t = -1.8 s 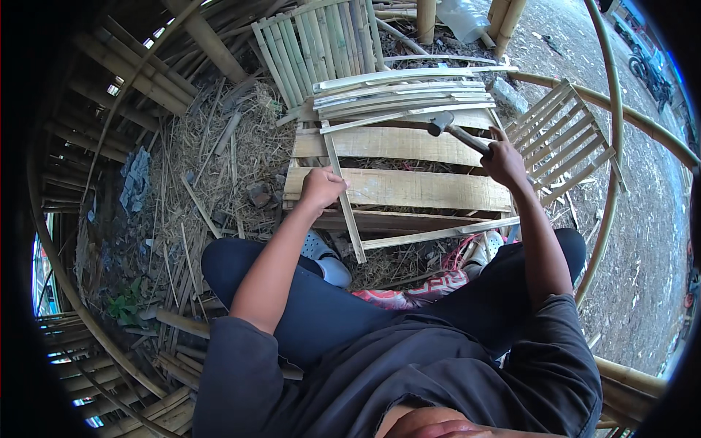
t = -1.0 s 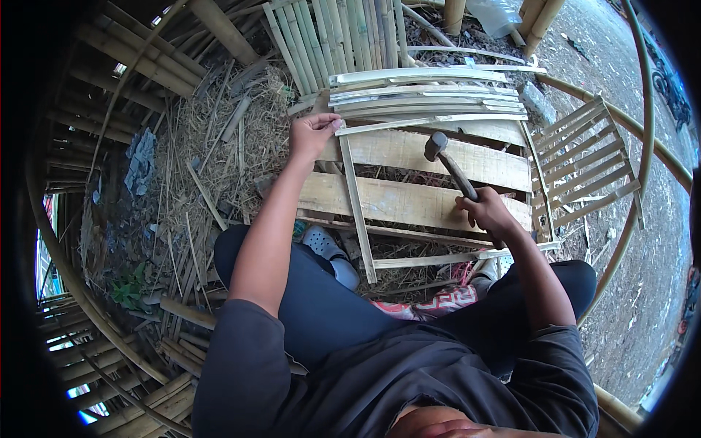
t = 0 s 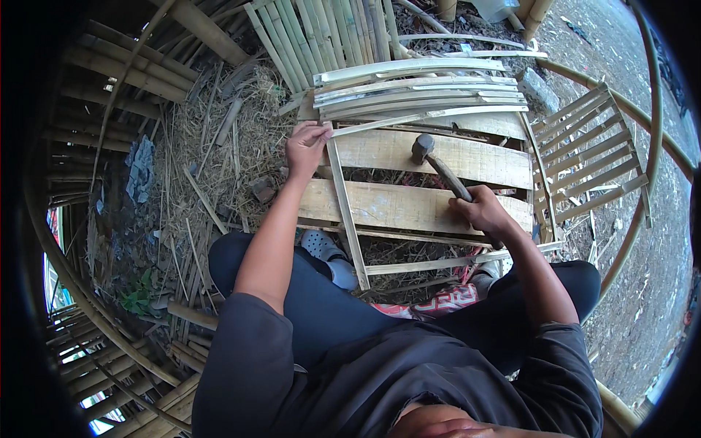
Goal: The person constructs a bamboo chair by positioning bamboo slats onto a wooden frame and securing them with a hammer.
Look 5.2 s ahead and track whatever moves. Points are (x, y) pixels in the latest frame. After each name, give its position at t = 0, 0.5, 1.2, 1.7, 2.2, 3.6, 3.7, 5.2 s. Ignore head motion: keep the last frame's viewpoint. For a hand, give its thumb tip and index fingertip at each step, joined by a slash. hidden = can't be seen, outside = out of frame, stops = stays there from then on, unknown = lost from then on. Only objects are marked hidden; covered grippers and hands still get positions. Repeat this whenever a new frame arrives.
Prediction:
wooden-handled hammer: (440, 169) (379, 124) (339, 124) (343, 137) (348, 134) (372, 141) (373, 140) (451, 160)
rectangular bamboo slat frame: (344, 206) (353, 202) (359, 205) (360, 204) (360, 205) (358, 203) (359, 203) (349, 222)
left hand: (329, 130)/(326, 125) (336, 133)/(333, 131) (338, 131)/(335, 131) (340, 131)/(337, 130) (339, 133)/(334, 129) (331, 133)/(332, 120) (332, 133)/(331, 118) (337, 155)/(326, 148)
right hand: (452, 200)/(459, 210) (384, 148)/(401, 172) (343, 148)/(367, 168) (347, 155)/(365, 181) (346, 150)/(362, 177) (372, 155)/(380, 181) (373, 154)/(381, 179) (459, 181)/(468, 206)

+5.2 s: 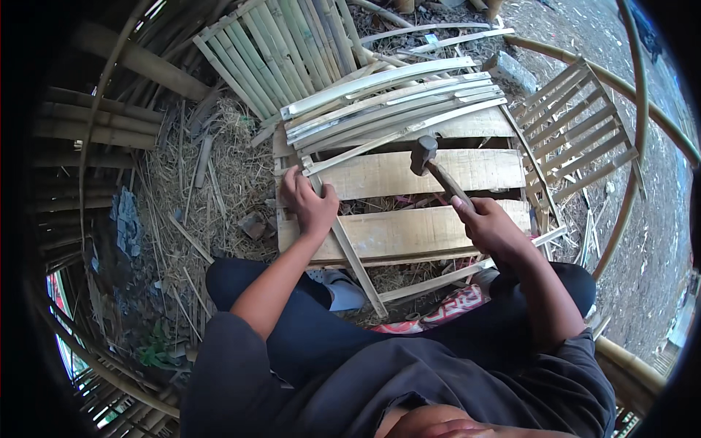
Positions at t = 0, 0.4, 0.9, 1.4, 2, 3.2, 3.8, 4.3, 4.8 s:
wooden-handled hammer: (442, 177) (441, 183) (430, 174) (335, 147) (328, 152) (336, 146) (329, 156) (330, 152) (327, 150)
rectangular bamboo slat frame: (347, 246) (363, 226) (353, 213) (345, 220) (344, 223) (344, 226) (349, 221) stops
left hand: (323, 184)/(310, 180) (331, 163)/(320, 166) (329, 155)/(315, 156) (315, 146)/(310, 146) (318, 153)/(313, 155) (317, 155)/(311, 153) (315, 147)/(313, 143) (298, 148)/(271, 140) (309, 144)/(280, 134)
right hand: (454, 199)/(467, 222) (452, 206)/(460, 231) (443, 197)/(461, 224) (344, 166)/(361, 187) (331, 174)/(354, 193) (339, 166)/(363, 183) (335, 172)/(361, 185) (336, 169)/(360, 188) (332, 168)/(355, 183)

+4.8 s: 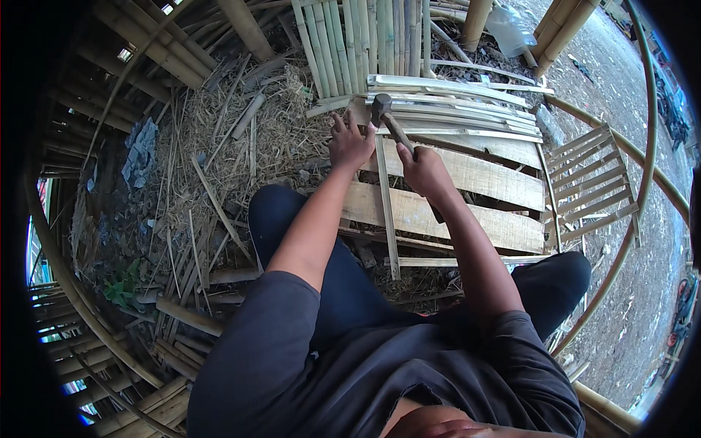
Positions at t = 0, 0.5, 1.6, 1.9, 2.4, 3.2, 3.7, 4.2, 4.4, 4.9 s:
wooden-handled hammer: (396, 130) (400, 132) (402, 139) (418, 119) (402, 140) (416, 125) (411, 115) (409, 118) (418, 103) (395, 116)
right hand: (399, 146)/(410, 167) (401, 146)/(411, 169) (402, 149)/(411, 175) (413, 138)/(415, 160) (400, 148)/(408, 176) (414, 135)/(418, 161) (406, 118)/(414, 146) (411, 122)/(422, 148) (417, 109)/(425, 141) (397, 135)/(410, 156)

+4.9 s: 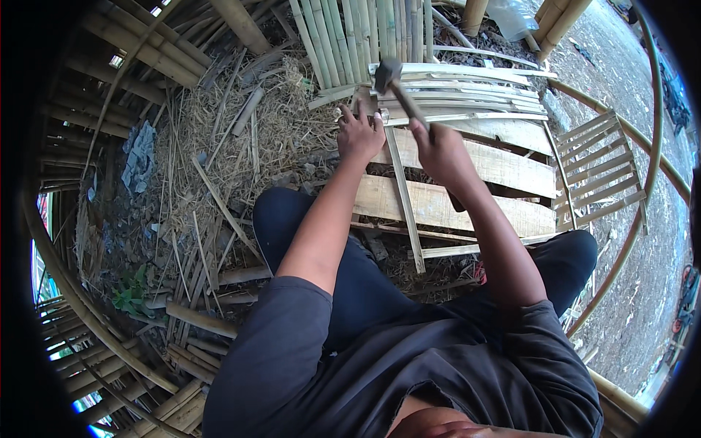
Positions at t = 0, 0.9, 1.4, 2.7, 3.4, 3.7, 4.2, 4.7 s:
wooden-handled hammer: (407, 105) (416, 122) (416, 125) (411, 122) (407, 120) (408, 115) (398, 114) (399, 118)
left hand: (376, 116)/(356, 98) (377, 114)/(358, 98) (376, 114)/(357, 98) (380, 115)/(358, 101) (382, 120)/(359, 100) (383, 118)/(336, 99) (380, 121)/(346, 107) (381, 121)/(348, 108)
right hand: (410, 124)/(424, 146) (416, 132)/(419, 159) (419, 128)/(418, 152) (410, 134)/(422, 164) (407, 135)/(422, 155) (410, 128)/(422, 152) (401, 132)/(420, 154) (402, 125)/(417, 143)

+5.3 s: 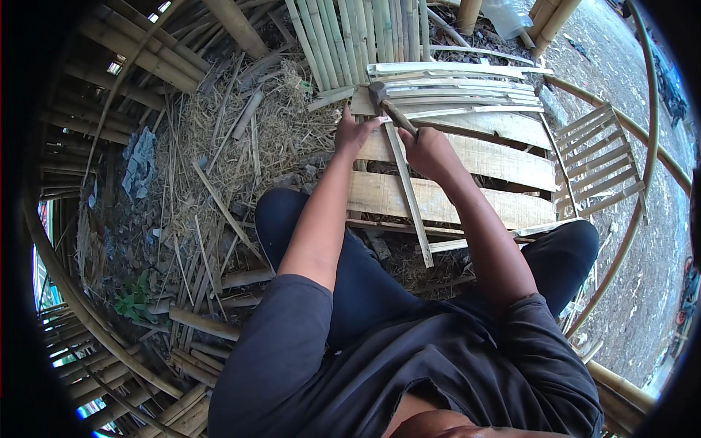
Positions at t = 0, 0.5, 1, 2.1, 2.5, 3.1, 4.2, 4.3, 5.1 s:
wooden-handled hammer: (396, 115) (398, 88) (401, 113) (399, 112) (397, 106) (408, 88) (410, 105) stops
right hand: (398, 131)/(417, 152) (399, 109)/(415, 130) (402, 124)/(425, 146) (404, 123)/(422, 141) (403, 118)/(424, 140) (409, 99)/(434, 128) (414, 107)/(436, 136) (413, 112)/(435, 140) (406, 117)/(426, 144)

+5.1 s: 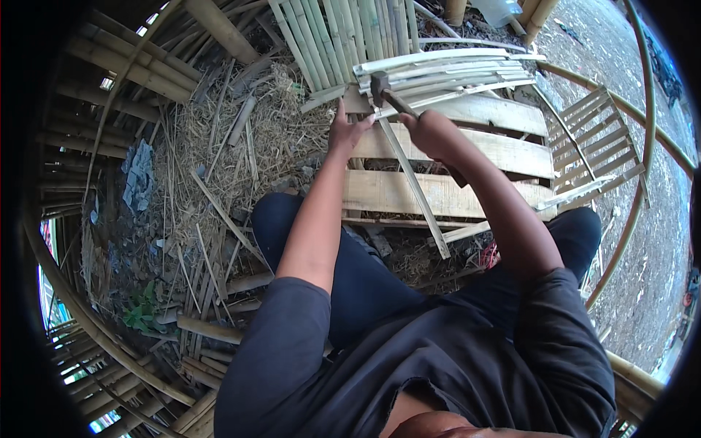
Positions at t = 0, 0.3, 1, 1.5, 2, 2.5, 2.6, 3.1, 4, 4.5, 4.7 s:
wooden-handled hammer: (396, 103) (402, 102) (407, 111) (397, 105) (398, 105) (391, 102) (393, 101) (403, 89) (402, 117) (405, 117) (403, 100)
left hand: (372, 119)/(335, 100) (376, 118)/(344, 96) (413, 159)/(391, 132) stops
right hand: (396, 112)/(419, 138) (401, 113)/(424, 141) (408, 123)/(424, 144) (397, 116)/(418, 137) (393, 101)/(414, 119) (394, 112)/(419, 138) (395, 112)/(420, 138) (401, 95)/(425, 116) (415, 129)/(430, 135) (421, 131)/(436, 135) (418, 119)/(435, 126)

